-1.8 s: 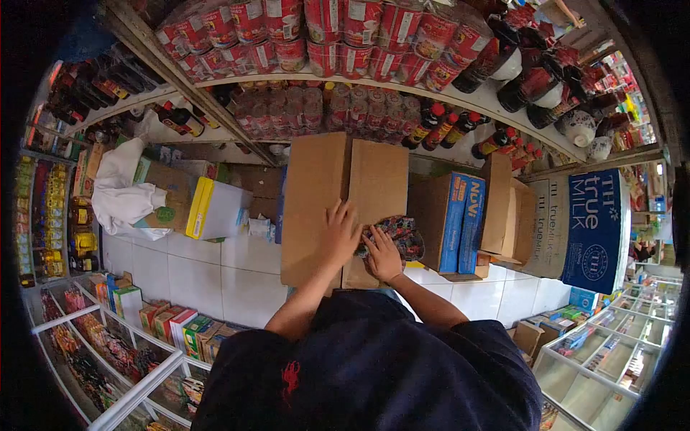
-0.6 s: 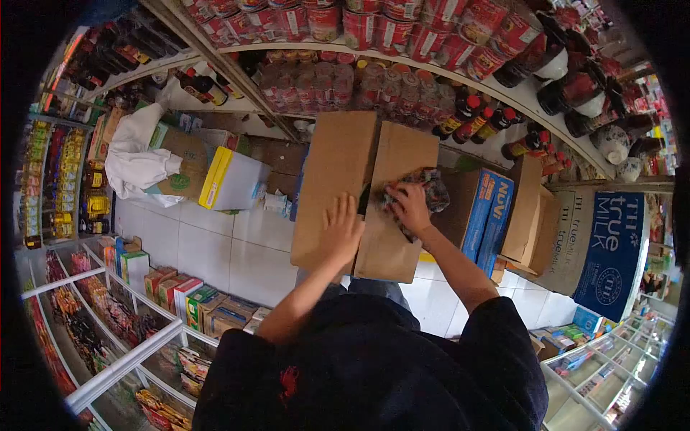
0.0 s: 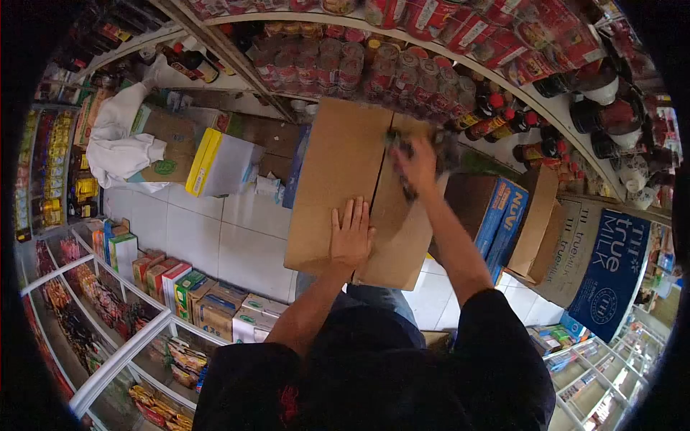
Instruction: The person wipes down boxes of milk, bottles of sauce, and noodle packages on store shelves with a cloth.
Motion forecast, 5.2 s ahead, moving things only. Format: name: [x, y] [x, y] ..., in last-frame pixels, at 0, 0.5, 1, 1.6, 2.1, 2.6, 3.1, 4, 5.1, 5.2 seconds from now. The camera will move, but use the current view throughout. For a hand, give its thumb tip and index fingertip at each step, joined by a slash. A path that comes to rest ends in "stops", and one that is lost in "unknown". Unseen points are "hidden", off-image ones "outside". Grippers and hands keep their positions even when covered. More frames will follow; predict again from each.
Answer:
multicolored checkered cloth: [420, 157] [406, 252] [432, 151] [402, 270] [449, 160] [387, 249] [364, 226] [339, 214] [331, 178] [333, 169]
right hand: [400, 150]/[408, 137] [384, 261]/[386, 247] [418, 127]/[427, 122] [379, 279]/[382, 269] [454, 133]/[456, 133] [408, 230]/[393, 224] [393, 208]/[382, 199] [374, 201]/[375, 180] [377, 193]/[380, 186] [375, 192]/[378, 185]

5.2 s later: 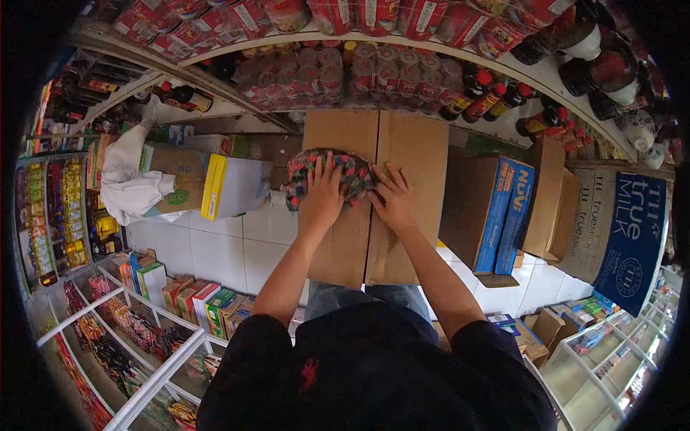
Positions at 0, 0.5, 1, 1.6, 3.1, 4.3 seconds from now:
multicolored checkered cloth: [329, 178] [333, 126] [328, 166] [325, 200] [330, 272] [341, 404]
left hand: [335, 191]/[340, 164] [341, 138]/[341, 118] [335, 177]/[335, 157] [332, 224]/[333, 203] [344, 295]/[346, 280] [359, 402]/[364, 393]
right hand: [372, 194]/[375, 186] [370, 191]/[375, 172] [379, 194]/[376, 173] [382, 194]/[376, 172] [381, 193]/[374, 171] [343, 422]/[352, 422]

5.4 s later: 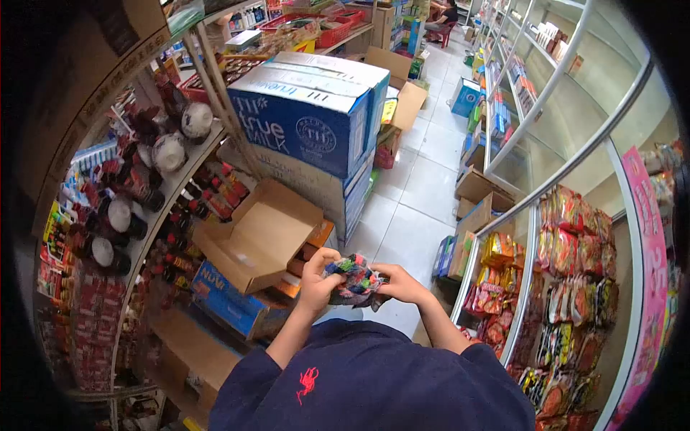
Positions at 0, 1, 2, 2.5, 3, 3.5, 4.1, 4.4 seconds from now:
multicolored checkered cloth: [353, 280] [375, 132] [378, 105] [373, 103] [370, 110] [369, 115] [368, 105] [362, 151]
left hand: [341, 273]/[336, 261] [348, 99]/[343, 90] [346, 98]/[343, 92] stops
right hand: [375, 286]/[364, 265] [362, 132]/[365, 122] [368, 106]/[372, 95] [366, 96]/[372, 89] [368, 100]/[372, 93] [365, 105]/[369, 98] [365, 98]/[369, 88] [361, 141]/[363, 133]

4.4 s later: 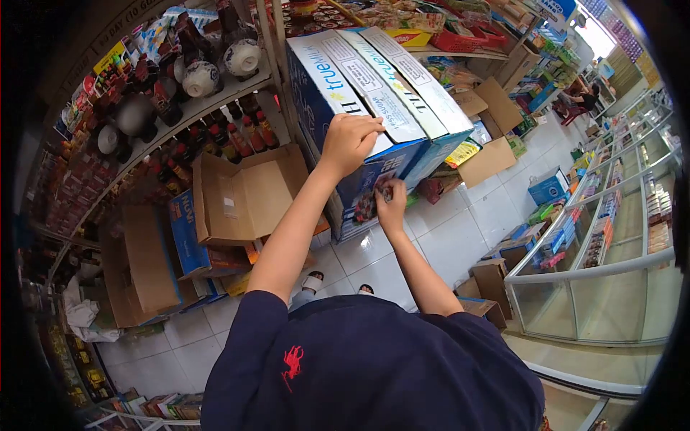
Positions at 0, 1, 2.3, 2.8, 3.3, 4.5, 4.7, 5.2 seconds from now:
multicolored checkered cloth: [373, 200] [358, 204] [324, 152] [310, 129] [300, 112] [287, 84] [298, 111] [299, 99]
left hand: [374, 134]/[381, 130] [335, 180]/[328, 159] [342, 156]/[327, 136] unknown
right hand: [381, 188]/[388, 181] [366, 191]/[371, 189] [372, 121]/[370, 120] stops

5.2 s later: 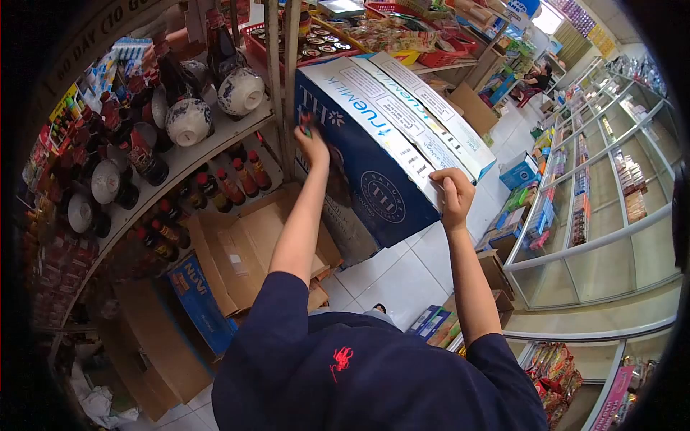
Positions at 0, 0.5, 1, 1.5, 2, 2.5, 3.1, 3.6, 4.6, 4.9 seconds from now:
multicolored checkered cloth: [313, 138] [339, 142] [411, 186] [416, 234] [387, 245] [418, 179] [383, 135] [355, 114] [445, 192] [508, 180]
left hand: [313, 123]/[304, 124] [341, 124]/[325, 124] [423, 174]/[402, 164] [421, 226]/[402, 213] [400, 237]/[386, 226] [434, 178]/[432, 166] [397, 134]/[394, 129] [362, 108]/[355, 101] [449, 194]/[435, 188] [525, 196]/[509, 173]
right hand: [447, 180]/[437, 178] [447, 178]/[438, 177] [448, 179]/[438, 178] [448, 180]/[440, 179] [450, 181]/[441, 180] [449, 182]/[444, 180] [450, 183]/[446, 188] [450, 189]/[447, 195] [464, 220]/[467, 216] [507, 210]/[498, 180]

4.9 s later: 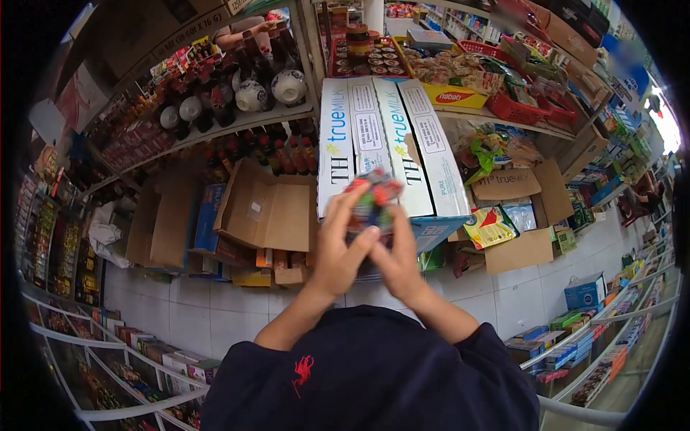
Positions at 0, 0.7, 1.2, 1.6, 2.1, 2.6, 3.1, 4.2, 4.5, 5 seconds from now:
multicolored checkered cloth: [372, 201] [404, 183] [381, 115] [368, 78] [376, 109] [406, 197] [448, 194] [418, 86] [425, 114] [452, 205]
left hand: [375, 228]/[368, 190] [360, 203]/[357, 188] [370, 222]/[361, 187] [367, 219]/[360, 186] [368, 221]/[356, 178] [368, 222]/[356, 173] [415, 227]/[412, 196] [409, 228]/[413, 198] [409, 230]/[413, 199] [409, 227]/[408, 197]
right hand: [365, 241]/[379, 205] [382, 201]/[377, 175] [357, 119]/[367, 109] [351, 81]/[359, 71] [353, 115]/[363, 102] [380, 215]/[389, 199] [448, 209]/[448, 190] [412, 88]/[414, 80] [419, 121]/[423, 111] [450, 208]/[451, 196]

